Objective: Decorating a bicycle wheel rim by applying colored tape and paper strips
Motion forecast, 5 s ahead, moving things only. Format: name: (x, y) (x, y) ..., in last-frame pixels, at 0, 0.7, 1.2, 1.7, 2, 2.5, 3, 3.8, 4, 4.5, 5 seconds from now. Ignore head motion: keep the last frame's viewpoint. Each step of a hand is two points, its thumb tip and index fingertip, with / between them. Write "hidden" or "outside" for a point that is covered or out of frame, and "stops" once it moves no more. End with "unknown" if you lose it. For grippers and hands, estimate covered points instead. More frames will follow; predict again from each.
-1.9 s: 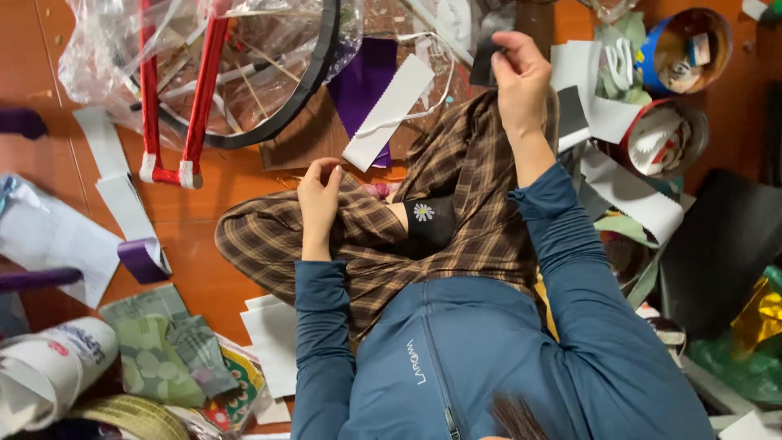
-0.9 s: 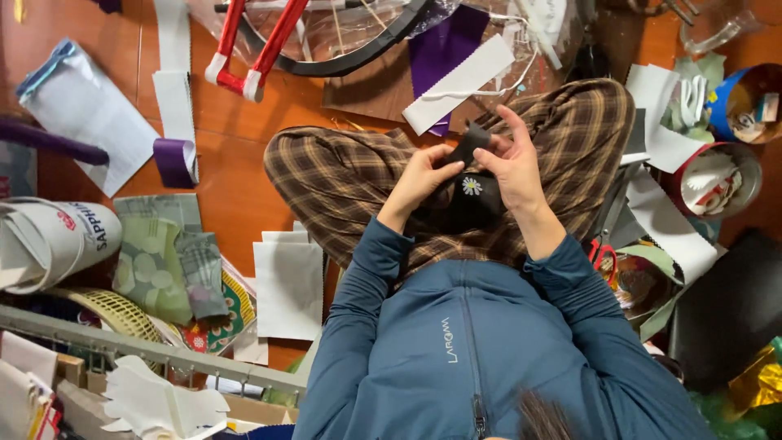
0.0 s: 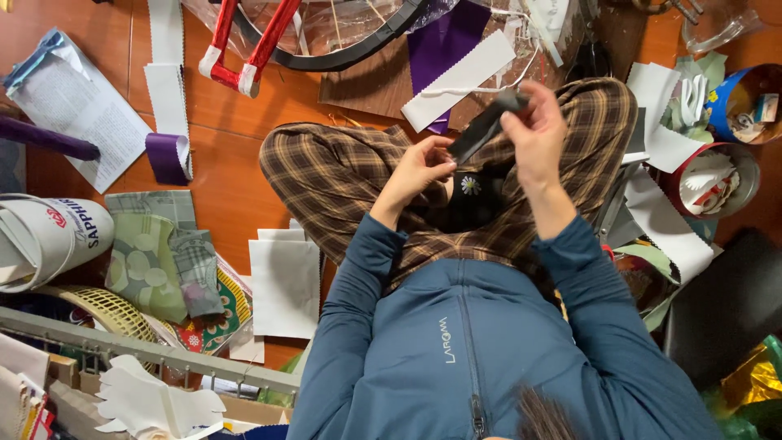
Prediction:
dark gray paper strip: (485, 123) (477, 85) (443, 99) (424, 105) (489, 169) (587, 178) (572, 207) (572, 207) hidden hidden hidden
black paper strip: (637, 130) (637, 130) (637, 130) (637, 130) (637, 130) (637, 130) (637, 130) (671, 149) (612, 152) (435, 200) (423, 215)
left hand: (456, 166)/(455, 144) (399, 121)/(399, 111) (445, 128)/(449, 99) (427, 129)/(424, 95) (463, 198)/(474, 153) (422, 175)/(429, 168) (425, 171)/(422, 178) (430, 167)/(439, 162) (484, 182)/(483, 134) (404, 190)/(409, 174) (382, 218)/(383, 201)
right hand: (498, 115)/(519, 79) (505, 78)/(511, 56) (451, 98)/(461, 71) (530, 136)/(532, 123) (486, 167)/(492, 150) (597, 160)/(604, 143) unknown

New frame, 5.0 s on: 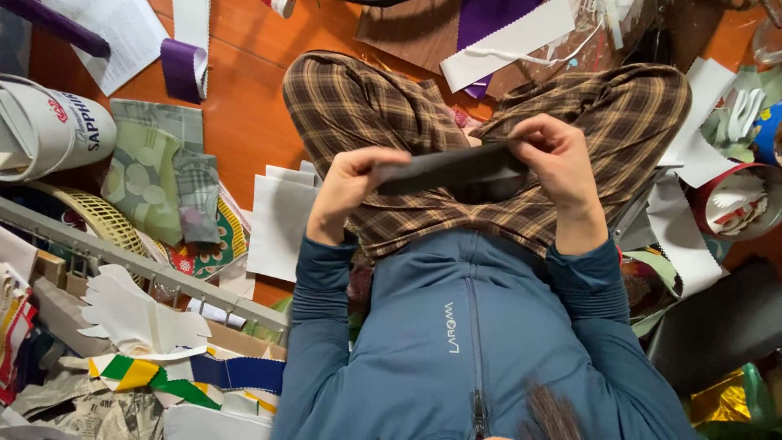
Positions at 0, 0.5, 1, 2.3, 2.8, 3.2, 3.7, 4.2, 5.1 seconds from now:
black paper strip: (450, 169) (465, 182) (452, 179) (462, 162) (462, 164) (484, 142) (502, 131) (496, 135) (496, 98)
left hand: (398, 172)/(403, 153) (383, 202)/(411, 198) (437, 168)/(462, 158) (456, 149)/(461, 145) (457, 151)/(461, 147) (457, 157)/(460, 152) (440, 167)/(443, 163) (436, 172)/(439, 168) (479, 114)/(480, 101)
right hand: (503, 146)/(509, 132) (530, 157)/(520, 163) (526, 145)/(498, 153) (458, 130)/(466, 126) (500, 99)/(499, 93) (489, 112)/(497, 108) (519, 98)/(527, 98) (527, 87)/(533, 92) (479, 80)/(490, 79)

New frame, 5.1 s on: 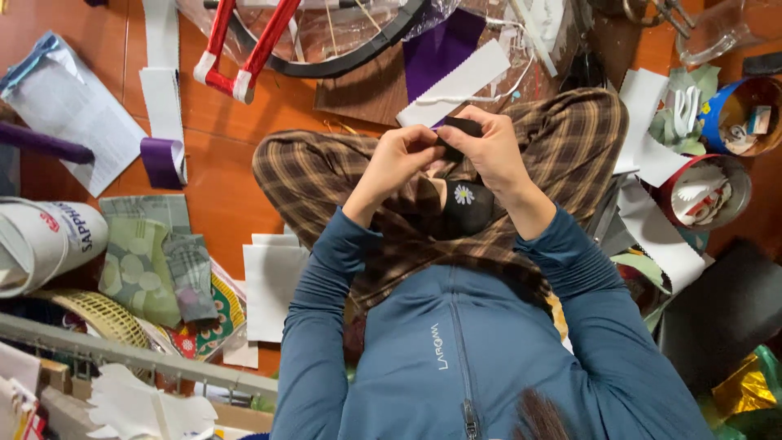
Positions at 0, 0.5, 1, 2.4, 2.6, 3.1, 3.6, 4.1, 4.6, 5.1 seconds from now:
black paper strip: (455, 137) (425, 133) (424, 136) (413, 121) (419, 118) (429, 127) stops
translucent hot glue stick: (534, 34) (534, 34) (534, 34) (511, 0) outside (433, 117) (385, 142) (383, 127) (400, 83) (396, 78)
pink lighter: hidden hidden hidden outside outside outside outside outside outside (485, 78)
long stained white strip: (547, 20) (547, 20) (547, 20) (547, 20) outside (489, 99) (474, 128) (539, 84) (578, 57) (578, 57)
left hand: (442, 155)/(440, 143) (404, 113)/(400, 113) (395, 108)/(393, 112) (411, 116)/(405, 89) (413, 108)/(405, 82) (416, 98)/(415, 93) (383, 99)/(392, 94) (379, 96)/(389, 84) (405, 75)/(412, 55) (425, 76)/(427, 57)
right hand: (435, 130)/(444, 126) (421, 147)/(425, 141) (426, 147)/(430, 141) (511, 8)/outside (516, 1)/outside (500, 77)/(504, 74) (510, 90)/(522, 85) (594, 41)/(594, 34) outside (493, 28)/(476, 49)

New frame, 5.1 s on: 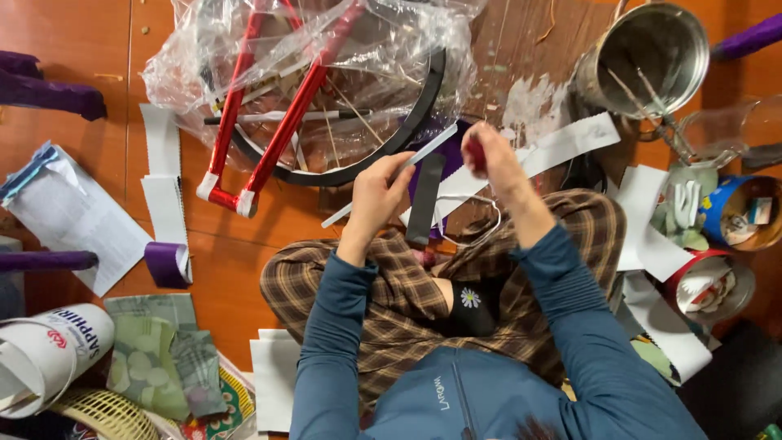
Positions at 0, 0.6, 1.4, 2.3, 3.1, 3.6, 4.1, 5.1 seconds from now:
pink lighter: (475, 153) (461, 157) (458, 157) (456, 158) (462, 160) stops
right hand: (477, 124)/(463, 140) (463, 130)/(454, 151) (464, 134)/(452, 151) (463, 138)/(450, 154) (464, 142)/(453, 156) (465, 144)/(451, 157) stops

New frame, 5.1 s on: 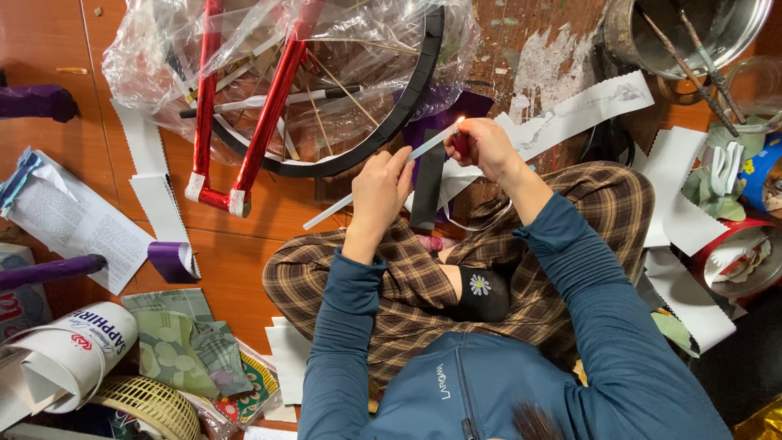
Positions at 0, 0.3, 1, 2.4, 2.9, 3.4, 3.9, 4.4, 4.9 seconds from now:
translucent hot glue stick: (380, 176) (381, 177) (370, 152) (474, 150) (452, 164) (470, 162) (462, 174) (460, 176) (520, 113)
pink lighter: (461, 142) (462, 144) (523, 67) (527, 78) stops
left hand: (413, 162)/(409, 149) (414, 162)/(410, 150) (369, 142)/(373, 136) (383, 142)/(394, 145) (383, 144)/(395, 146) (382, 144)/(394, 149) (384, 144)/(393, 151) (383, 145)/(392, 154) (406, 149)/(407, 148)
right hand: (459, 125)/(451, 137) (460, 124)/(451, 140) (519, 73)/(514, 59) (402, 133)/(396, 126) (388, 149)/(381, 142) (409, 140)/(402, 132) (395, 156)/(388, 149) (402, 146)/(398, 142) (514, 24)/(513, 10)

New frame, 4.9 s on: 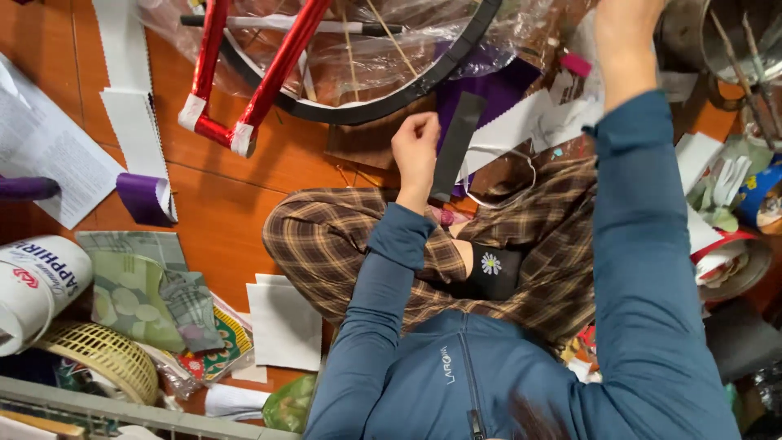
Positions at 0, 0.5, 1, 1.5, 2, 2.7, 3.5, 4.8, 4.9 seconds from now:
black paper strip: (457, 144) (472, 141) (470, 114) (457, 111) (458, 111) (455, 112) (444, 113) (459, 123) (458, 125)
translucent hot glue stick: (578, 102) (666, 40) stops
left hand: (435, 118)/(435, 117) (468, 121)/(459, 121) (453, 103)/(447, 107) (431, 95)/(430, 105) (436, 89)/(430, 101) (439, 79)/(428, 96) (428, 89)/(430, 91) (417, 91)/(422, 94) (412, 91)/(417, 95)
right hand: (595, 0)/outside (497, 114)/(493, 113) (473, 100)/(473, 102) (460, 102)/(462, 106) (460, 100)/(461, 106) (458, 103)/(460, 107) (442, 93)/(431, 73) (553, 59)/(551, 41) (569, 63)/(572, 38)

